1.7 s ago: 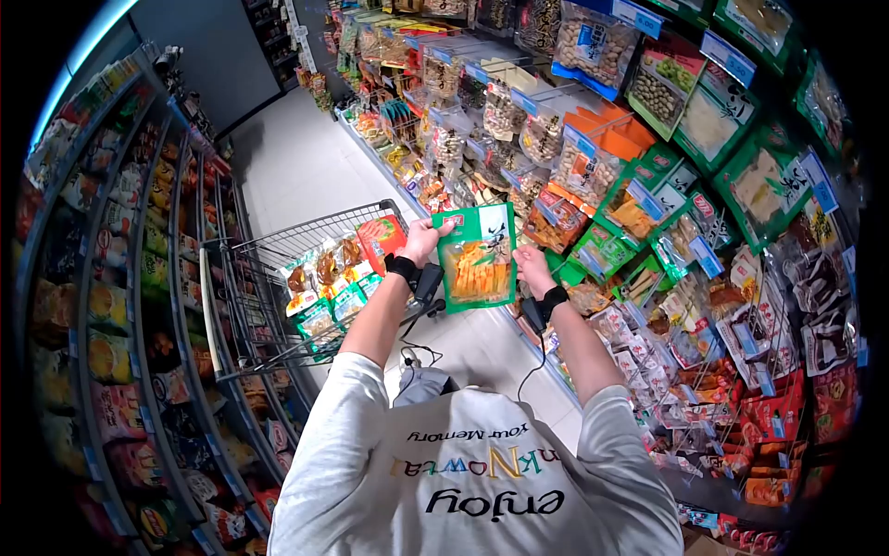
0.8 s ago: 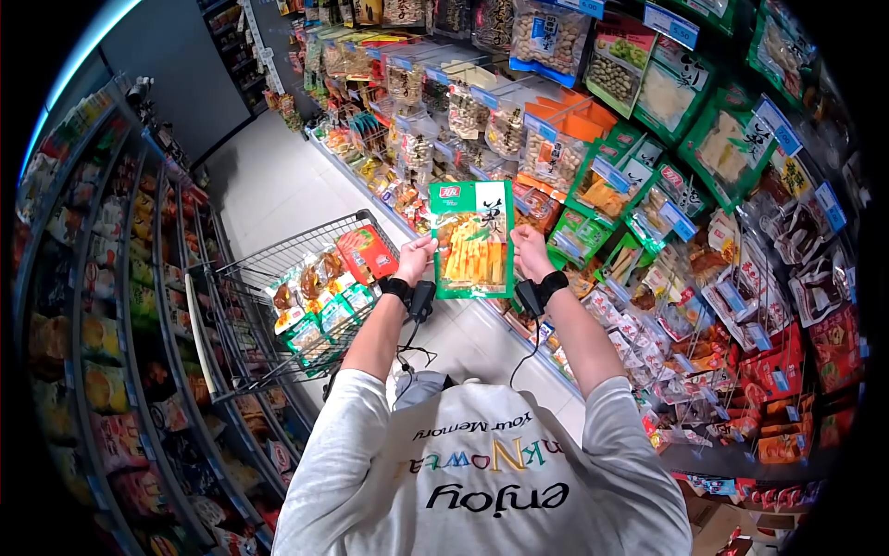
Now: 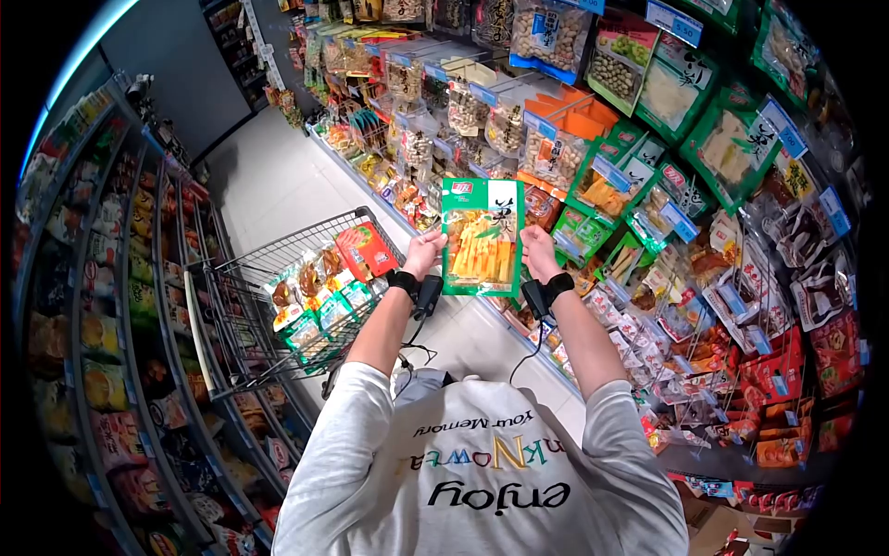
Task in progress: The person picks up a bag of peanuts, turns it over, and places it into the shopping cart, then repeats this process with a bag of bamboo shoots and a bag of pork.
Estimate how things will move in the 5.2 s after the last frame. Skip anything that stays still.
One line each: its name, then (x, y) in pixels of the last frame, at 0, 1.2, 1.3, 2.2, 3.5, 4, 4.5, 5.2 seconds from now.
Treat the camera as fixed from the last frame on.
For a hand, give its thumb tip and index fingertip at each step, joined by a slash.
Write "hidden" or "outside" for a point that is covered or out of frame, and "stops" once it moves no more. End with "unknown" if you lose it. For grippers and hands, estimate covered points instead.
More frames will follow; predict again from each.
green bag of bamboo shoots: (482, 238) (589, 212) (588, 209) (603, 187) stops
green bag of pickled chicken feet: (335, 314) (335, 314) (335, 314) (335, 314) (335, 314) (334, 319) (349, 310) (446, 300)
left hand: (445, 234)/(450, 231) (580, 171)/(582, 171) (580, 168)/(581, 167) (591, 159)/(585, 160) (312, 303)/(314, 301) (324, 333)/(325, 332) (329, 342)/(329, 342) (419, 309)/(417, 309)
right hand: (521, 229)/(523, 232) (635, 197)/(632, 196) (636, 193)/(631, 193) (642, 185)/(645, 198) (353, 277)/(352, 279) (344, 303)/(349, 299) (355, 298)/(356, 296) (475, 299)/(478, 295)

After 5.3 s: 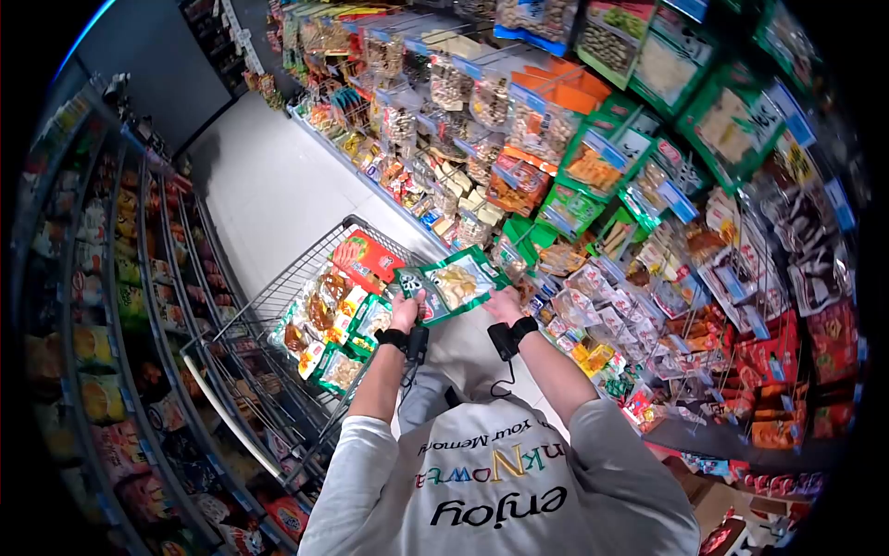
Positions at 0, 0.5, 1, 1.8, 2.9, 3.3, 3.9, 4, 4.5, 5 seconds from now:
green bag of pickled chicken feet: (449, 286) (454, 288) (465, 301) (459, 294) (502, 269) (525, 275) (640, 241) (640, 242) (645, 233) (645, 224)
left hand: (422, 288)/(420, 290) (453, 283)/(455, 282) (427, 297)/(417, 287) (430, 273)/(436, 273) (468, 252)/(475, 254) (515, 245)/(515, 245) (649, 205)/(648, 207) (645, 204)/(644, 207) (654, 195)/(654, 199) (649, 194)/(656, 193)
right hand: (488, 286)/(491, 279) (478, 301)/(477, 280) (481, 291)/(478, 288) (490, 279)/(484, 282) (543, 261)/(532, 257) (558, 252)/(555, 249) (681, 233)/(675, 231) (683, 232)/(677, 234) (689, 222)/(681, 230) (690, 216)/(682, 224)

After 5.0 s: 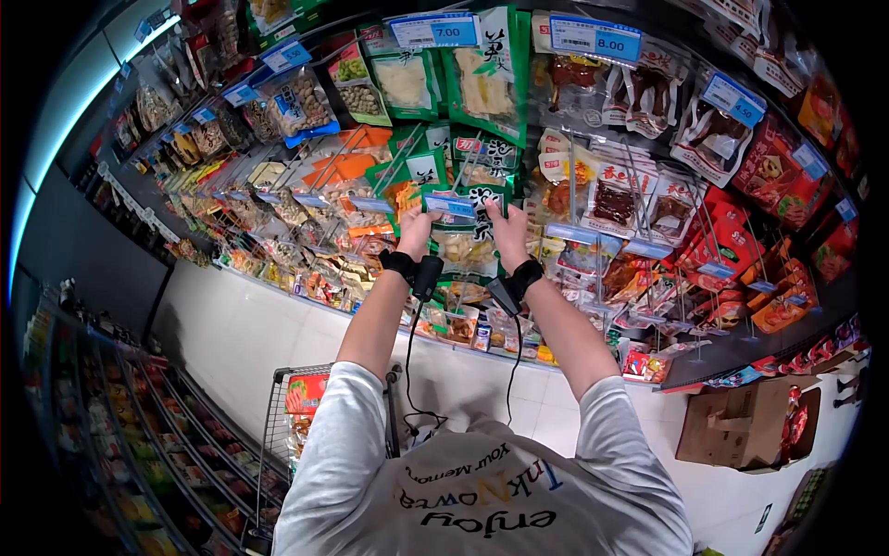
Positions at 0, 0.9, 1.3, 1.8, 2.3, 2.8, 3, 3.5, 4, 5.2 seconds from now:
green bag of pickled chicken feet: (464, 234) (461, 241) (473, 194) stops
green bag of pickled chicken feet: hidden hidden hidden hidden (320, 442) (348, 434) (357, 432) (341, 433) (328, 438) (383, 390)
left hand: (438, 210)/(444, 204) (439, 210)/(443, 207) (437, 213)/(431, 203) (355, 364)/(356, 361) (337, 467)/(337, 464) (355, 457)/(358, 455) (361, 453)/(364, 452) (346, 440)/(354, 440) (348, 450)/(351, 449) (360, 389)/(355, 382)
right hand: (489, 200)/(489, 212) (490, 205)/(495, 222) (498, 188)/(510, 199) (401, 297)/(399, 293) (334, 425)/(332, 426) (355, 421)/(355, 411) (366, 418)/(369, 408) (351, 425)/(355, 418) (337, 425)/(330, 414) (371, 359)/(367, 353)

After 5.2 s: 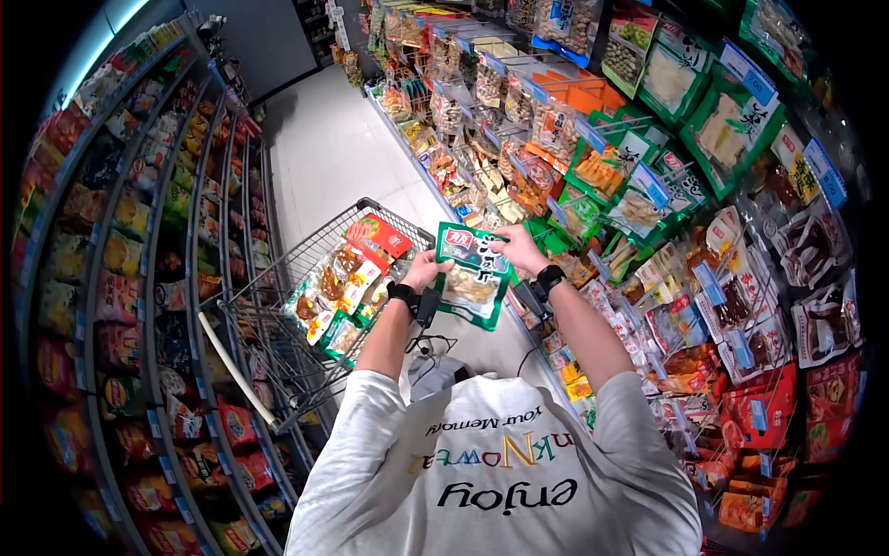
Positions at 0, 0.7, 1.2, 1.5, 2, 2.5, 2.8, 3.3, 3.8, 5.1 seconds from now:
green bag of pickled chicken feet: (471, 275) (462, 253) (465, 250) (513, 244) (616, 236) (636, 221) (631, 221) (628, 220) (627, 221) (638, 212)
left hand: (451, 259)/(451, 250) (423, 230)/(433, 236) (427, 224)/(438, 233) (492, 206)/(496, 211) (621, 197)/(621, 197) (639, 184)/(640, 185) (634, 186)/(637, 186) (632, 185)/(634, 185) (634, 186)/(635, 188) (339, 321)/(341, 320)
right hand: (488, 242)/(487, 236) (497, 230)/(488, 232) (499, 227)/(491, 230) (543, 218)/(539, 216) (652, 229)/(648, 229) (676, 214)/(669, 222) (671, 214)/(664, 226) (668, 212)/(663, 225) (663, 216)/(657, 223) (392, 270)/(390, 271)

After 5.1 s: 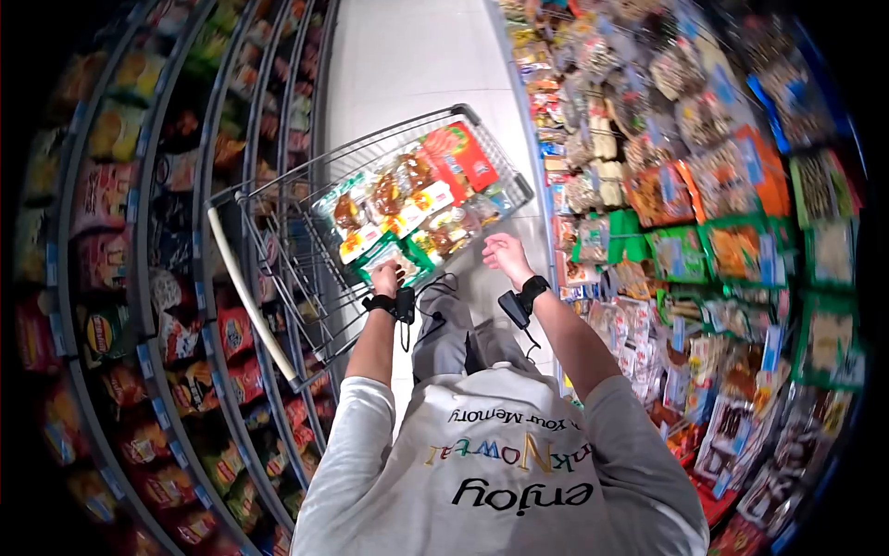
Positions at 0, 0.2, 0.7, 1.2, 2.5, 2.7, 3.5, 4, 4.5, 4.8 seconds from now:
green bag of pickled chicken feet: (393, 261) (393, 261) (397, 260) (408, 250) (625, 294) (619, 291) (608, 291) (625, 297) (702, 353) (731, 360)
left hand: (394, 260)/(396, 257) (374, 259)/(376, 257) (392, 241)/(383, 235) (384, 233)/(374, 236) (576, 298)/(575, 290) (565, 295)/(564, 286) (548, 297)/(547, 288) (596, 298)/(586, 268) (726, 339)/(723, 335) (752, 343)/(751, 338)
right hand: (492, 241)/(487, 238) (449, 228)/(446, 226) (447, 224)/(446, 227) (461, 228)/(458, 228) (673, 315)/(666, 303) (675, 316)/(665, 303) (662, 308)/(655, 299) (670, 312)/(663, 302) (734, 369)/(733, 363) (753, 381)/(758, 376)

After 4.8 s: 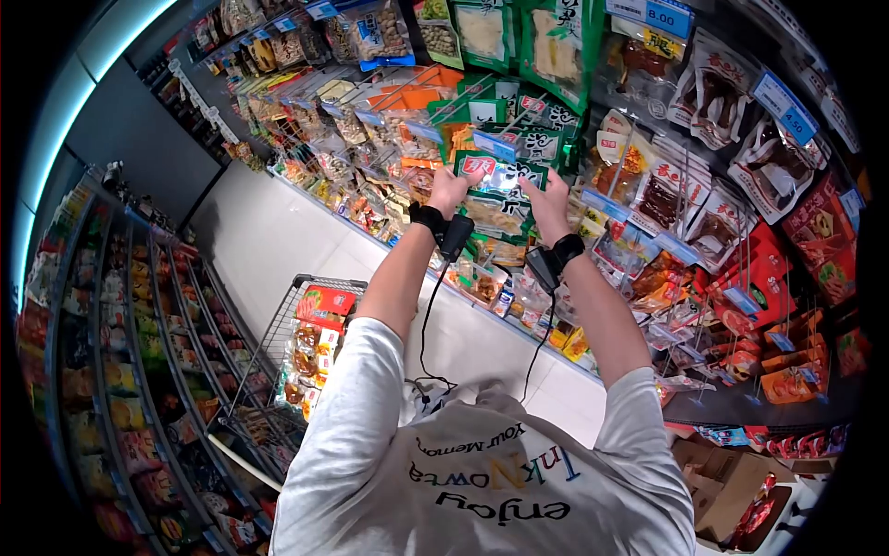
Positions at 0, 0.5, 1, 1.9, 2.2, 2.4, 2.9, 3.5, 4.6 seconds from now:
green bag of pickled chicken feet: (497, 199) (507, 183) (509, 179) (516, 174) stops
wire shopping cart: (292, 373) (292, 373) (292, 373) (292, 373) (292, 373) (292, 373) (315, 401) (334, 396) (373, 409)
left hand: (483, 170)/(482, 169) (486, 154)/(487, 156) (490, 154)/(491, 157) (372, 280)/(375, 279) (324, 363)/(326, 360) (332, 393)/(336, 391) (330, 398)/(333, 394) (348, 380)/(350, 381) (385, 395)/(370, 386)
right hand: (524, 176)/(527, 167) (532, 156)/(534, 157) (537, 153)/(538, 155) (445, 241)/(452, 240) (349, 308)/(348, 306) (323, 341)/(324, 341) (351, 333)/(360, 326) (386, 338)/(398, 331) (393, 364)/(395, 367)

